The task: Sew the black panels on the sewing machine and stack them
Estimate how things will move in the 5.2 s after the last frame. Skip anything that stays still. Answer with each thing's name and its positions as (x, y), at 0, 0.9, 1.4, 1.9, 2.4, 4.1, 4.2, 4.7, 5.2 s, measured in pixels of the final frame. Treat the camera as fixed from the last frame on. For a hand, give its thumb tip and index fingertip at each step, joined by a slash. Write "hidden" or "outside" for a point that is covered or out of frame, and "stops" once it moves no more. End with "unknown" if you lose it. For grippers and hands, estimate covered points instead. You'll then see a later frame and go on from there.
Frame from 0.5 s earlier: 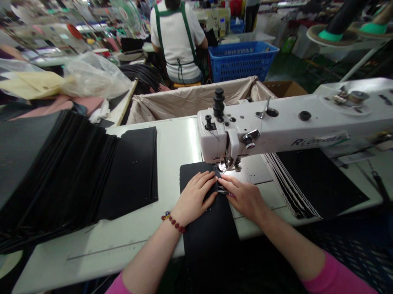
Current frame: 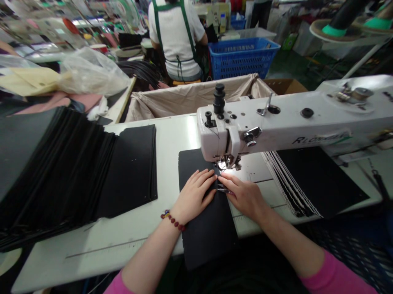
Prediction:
black panel with beige backing: (206, 204) (199, 167) (195, 155) (192, 145) (191, 143) hidden (195, 225) (202, 227) (207, 230)
metal thread snips: (223, 189) (223, 189) (223, 189) (224, 190) (223, 189) (255, 219) (278, 222) (285, 238) (268, 237)
right hand: (228, 191)/(219, 178) (229, 192)/(219, 179) (228, 191)/(219, 178) (230, 192)/(219, 179) (229, 191)/(219, 179) (257, 224)/(245, 207) (274, 223)/(264, 211) (285, 245)/(283, 242) (270, 243)/(272, 244)

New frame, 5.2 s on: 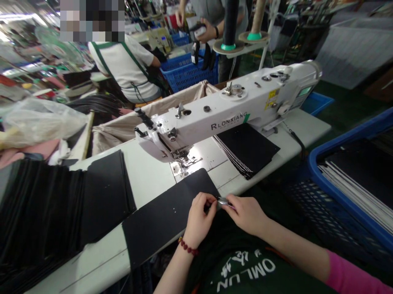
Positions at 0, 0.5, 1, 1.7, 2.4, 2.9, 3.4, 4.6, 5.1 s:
black panel with beige backing: (172, 214) (174, 213) (182, 206) (193, 225) (188, 221) outside outside stops
black panel with beige backing: (251, 147) (251, 147) (251, 147) (251, 147) (251, 147) (251, 147) (251, 149) (168, 240) (181, 222)
metal thread snips: (225, 203) (231, 193) (215, 194) (218, 182) (235, 181) (247, 180) (266, 170) (187, 182) (192, 181)
left hand: (214, 202)/(215, 203) (202, 231)/(200, 234) (113, 272)/(118, 261) (69, 282)/(88, 262) (28, 291)/(61, 264) outside (7, 272)/outside (171, 221)/(169, 202) (184, 191)/(181, 176)
right hand: (226, 206)/(229, 207) (228, 199)/(232, 199) (218, 199)/(207, 194) (211, 192)/(213, 192) unknown

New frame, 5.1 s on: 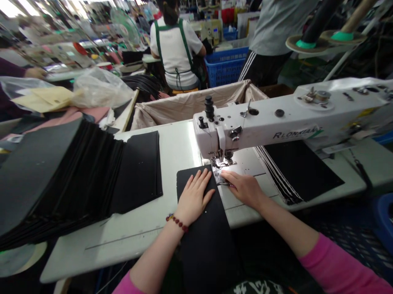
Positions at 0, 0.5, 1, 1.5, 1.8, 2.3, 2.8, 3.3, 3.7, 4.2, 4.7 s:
black panel with beige backing: (206, 225) (210, 216) (210, 213) (210, 212) (209, 212) (209, 211) (207, 205) (205, 195) (201, 180) (197, 164) (193, 154)

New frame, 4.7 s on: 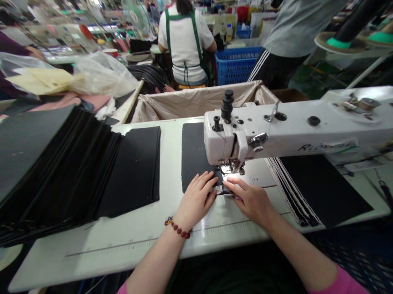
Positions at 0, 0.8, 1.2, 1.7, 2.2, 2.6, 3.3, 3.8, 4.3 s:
black panel with beige backing: (198, 157) (195, 148) (195, 146) (195, 155) (196, 164) (186, 213) (193, 220) (195, 225) (196, 227)
metal thread snips: (229, 194) (231, 194) (231, 194) (231, 193) (234, 194) (235, 196) (291, 228) (276, 253) (263, 243)
left hand: (215, 191)/(219, 179) (216, 187)/(216, 170) (216, 187)/(215, 169) unknown
right hand: (236, 196)/(224, 183) (237, 196)/(225, 183) (237, 196)/(225, 183) (237, 196)/(225, 183) (238, 196)/(227, 182) (239, 198)/(228, 185) (284, 229)/(275, 221) (275, 258)/(275, 257) (267, 247)/(268, 250)

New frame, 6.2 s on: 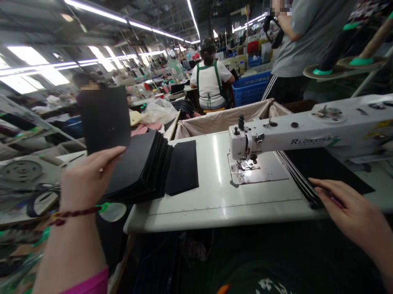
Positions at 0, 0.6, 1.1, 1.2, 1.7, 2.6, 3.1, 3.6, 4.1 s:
black panel with beige backing: (107, 131) (131, 155) stops
black panel with beige backing: (329, 170) (328, 174) (271, 213) (267, 216) (237, 213) (237, 203) (238, 202) (237, 202) (236, 198)
metal thread snips: (329, 194) (344, 200) (249, 255) (249, 253) (247, 181) stops
left hand: (125, 165)/(127, 156) (150, 179)/(145, 167) (270, 213)/(277, 194) (267, 218)/(272, 197) (233, 190)/(236, 178) unknown
right hand: (319, 196)/(312, 182) (337, 201)/(329, 190) (253, 259)/(252, 256) (249, 252)/(249, 251) (250, 182)/(242, 173) stops

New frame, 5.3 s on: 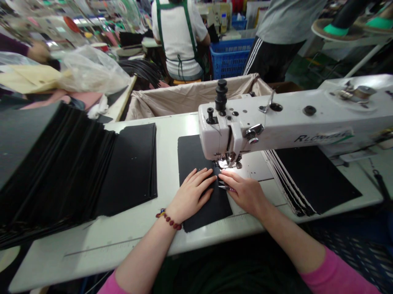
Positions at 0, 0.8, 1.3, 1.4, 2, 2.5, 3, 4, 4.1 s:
black panel with beige backing: (202, 180) (195, 155) (192, 144) (192, 143) (192, 143) (192, 143) (192, 142) (190, 232) (191, 232)
metal thread snips: (224, 186) (224, 187) (225, 187) (225, 187) (225, 187) (225, 186) (228, 187) (256, 209) (271, 213)
left hand: (211, 190)/(218, 178) (208, 186)/(215, 176) (210, 184)/(213, 167) stops
right hand: (230, 187)/(219, 176) (231, 188)/(219, 175) (231, 188)/(219, 176) (232, 188)/(220, 176) (232, 188)/(220, 176) (231, 188)/(220, 176) (231, 188)/(220, 176) (260, 213)/(249, 202) (265, 216)/(258, 208)

